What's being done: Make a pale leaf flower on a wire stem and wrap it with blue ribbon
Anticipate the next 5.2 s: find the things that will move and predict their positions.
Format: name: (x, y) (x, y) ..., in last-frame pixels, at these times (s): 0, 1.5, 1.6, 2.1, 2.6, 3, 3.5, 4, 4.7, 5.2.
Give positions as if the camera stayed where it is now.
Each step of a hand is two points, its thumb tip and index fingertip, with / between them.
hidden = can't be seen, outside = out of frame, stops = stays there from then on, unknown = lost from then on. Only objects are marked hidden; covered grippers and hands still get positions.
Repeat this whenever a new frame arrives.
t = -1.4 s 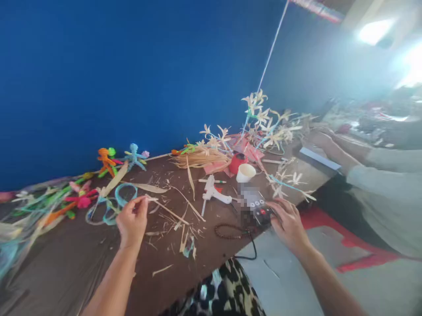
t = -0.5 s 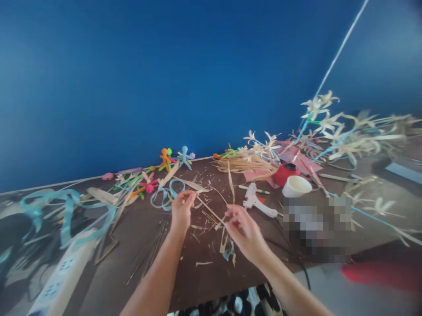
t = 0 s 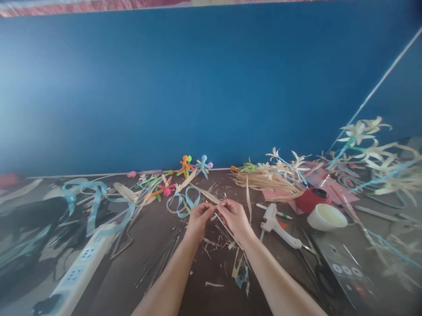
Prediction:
small pale leaf strip: (216, 206) (222, 208) (221, 210) (223, 216) (216, 202) (222, 210) (223, 210) (223, 211) (223, 214) (223, 217)
thin wooden stick: hidden (214, 203) (213, 203) (216, 202) (222, 191) (213, 200) (212, 201) (212, 199) (215, 203) (217, 204)
left hand: (215, 207)/(214, 210) (221, 213)/(219, 215) (221, 213)/(220, 216) (221, 217)/(220, 218) (213, 208)/(212, 210) (219, 211)/(218, 213) (217, 211)/(220, 219) (218, 209)/(219, 212) (222, 213)/(223, 217) (223, 215)/(224, 220)
right hand: (217, 205)/(218, 210) (222, 209)/(228, 219) (223, 210)/(230, 220) (225, 212)/(229, 221) (231, 202)/(233, 210) (221, 210)/(223, 216) (220, 212)/(222, 217) (220, 211)/(224, 217) (224, 209)/(227, 219) (224, 211)/(227, 223)

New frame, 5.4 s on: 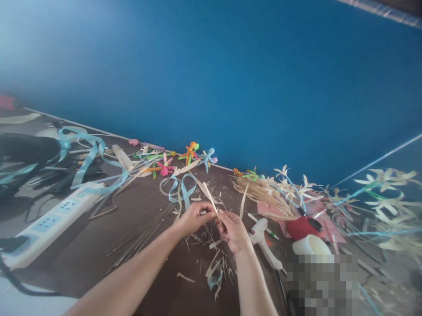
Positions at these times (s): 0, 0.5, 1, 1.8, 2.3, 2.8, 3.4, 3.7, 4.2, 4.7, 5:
small pale leaf strip: (216, 214) (217, 211) (218, 216) (216, 202) (220, 208) (219, 209) (221, 208) stops
thin wooden stick: (212, 200) (210, 202) (212, 200) (239, 191) (232, 191) (233, 191) (236, 189) (231, 189) stops
left hand: (217, 214)/(216, 218) (216, 213)/(216, 217) (217, 214)/(217, 218) (211, 205)/(210, 208) (212, 205)/(214, 210) (217, 211)/(212, 213) (218, 213)/(212, 213) (218, 209)/(214, 211) (220, 211)/(215, 212) stops
right hand: (220, 209)/(217, 221) (219, 209)/(219, 221) (221, 210)/(218, 222) (240, 203)/(233, 206) (223, 206)/(221, 211) (224, 207)/(225, 213) (228, 204)/(227, 210) (225, 204)/(223, 210) stops

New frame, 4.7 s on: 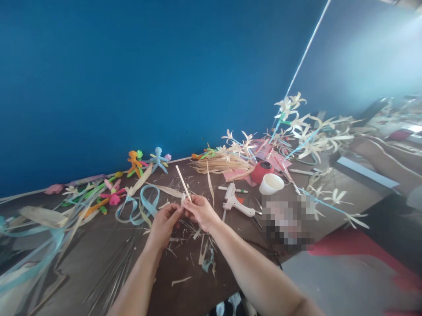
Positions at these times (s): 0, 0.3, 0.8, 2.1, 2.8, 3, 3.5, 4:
small pale leaf strip: (183, 201) (183, 202) (182, 202) (180, 210) (174, 201) (177, 202) (181, 205) (181, 206)
thin wooden stick: (183, 183) (184, 184) (185, 185) (170, 201) (187, 183) (176, 188) (181, 187) (177, 194)
left hand: (184, 209)/(184, 213) (184, 211)/(183, 214) (181, 210)/(182, 212) (181, 212)/(181, 215) (173, 207)/(174, 210) (177, 208)/(178, 210) stops
right hand: (182, 202)/(185, 207) (182, 203)/(186, 209) (184, 201)/(186, 207) (183, 206)/(188, 219) (195, 191)/(195, 201) (181, 205)/(183, 205) (182, 205)/(184, 212) (182, 210)/(184, 216)

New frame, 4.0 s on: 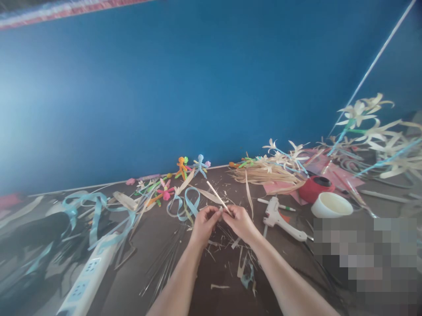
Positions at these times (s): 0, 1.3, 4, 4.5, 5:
small pale leaf strip: (222, 209) (212, 207) stops
thin wooden stick: (218, 197) (231, 195) (223, 200) stops
left hand: (221, 211)/(220, 214) (215, 208)/(215, 208) stops
right hand: (223, 213)/(224, 219) (236, 211)/(234, 193) (371, 288)/(394, 260) (404, 296)/(395, 271) unknown

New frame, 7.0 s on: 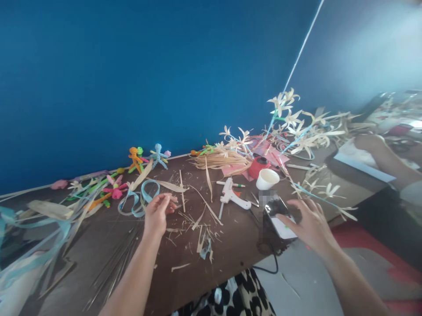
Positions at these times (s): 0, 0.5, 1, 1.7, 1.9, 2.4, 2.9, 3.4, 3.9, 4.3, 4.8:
small pale leaf strip: (167, 196) (168, 195) (167, 196) (167, 195) (167, 195) (167, 195) (167, 196) (168, 197) (168, 200) (173, 202) (180, 207)
left hand: (170, 197)/(171, 196) (169, 197)/(170, 196) (169, 197)/(170, 196) (168, 197)/(169, 196) (168, 197)/(169, 196) (168, 197)/(168, 196) (168, 198)/(168, 196) (171, 198)/(169, 196) (170, 199)/(172, 200) (174, 202)/(176, 203) (178, 204)/(177, 209)
right hand: (280, 214)/(287, 203) (285, 226)/(291, 210) (281, 227)/(286, 211) (280, 224)/(290, 212) (281, 227)/(291, 214) (281, 229)/(291, 214) (281, 228)/(291, 211) (280, 228)/(290, 210) (224, 243)/(224, 221) (187, 220)/(186, 208) (185, 213)/(185, 217)

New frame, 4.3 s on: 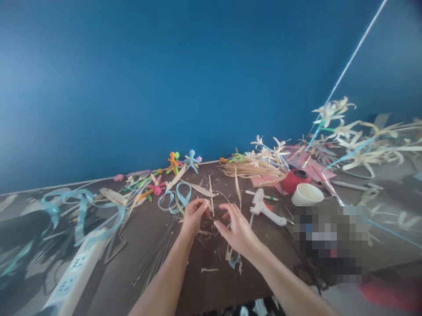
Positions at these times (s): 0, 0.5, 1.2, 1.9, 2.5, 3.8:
small pale leaf strip: (206, 202) (213, 208) (214, 212) (214, 210) (214, 213) (209, 200)
left hand: (208, 202)/(209, 204) (211, 205)/(210, 209) (213, 208)/(211, 211) (205, 202)/(206, 209) (213, 209)/(212, 210) (212, 203)/(210, 205)
right hand: (221, 222)/(220, 209) (217, 214)/(218, 219) (216, 216)/(218, 221) (218, 217)/(220, 220) (217, 217)/(220, 221) (329, 266)/(345, 251)

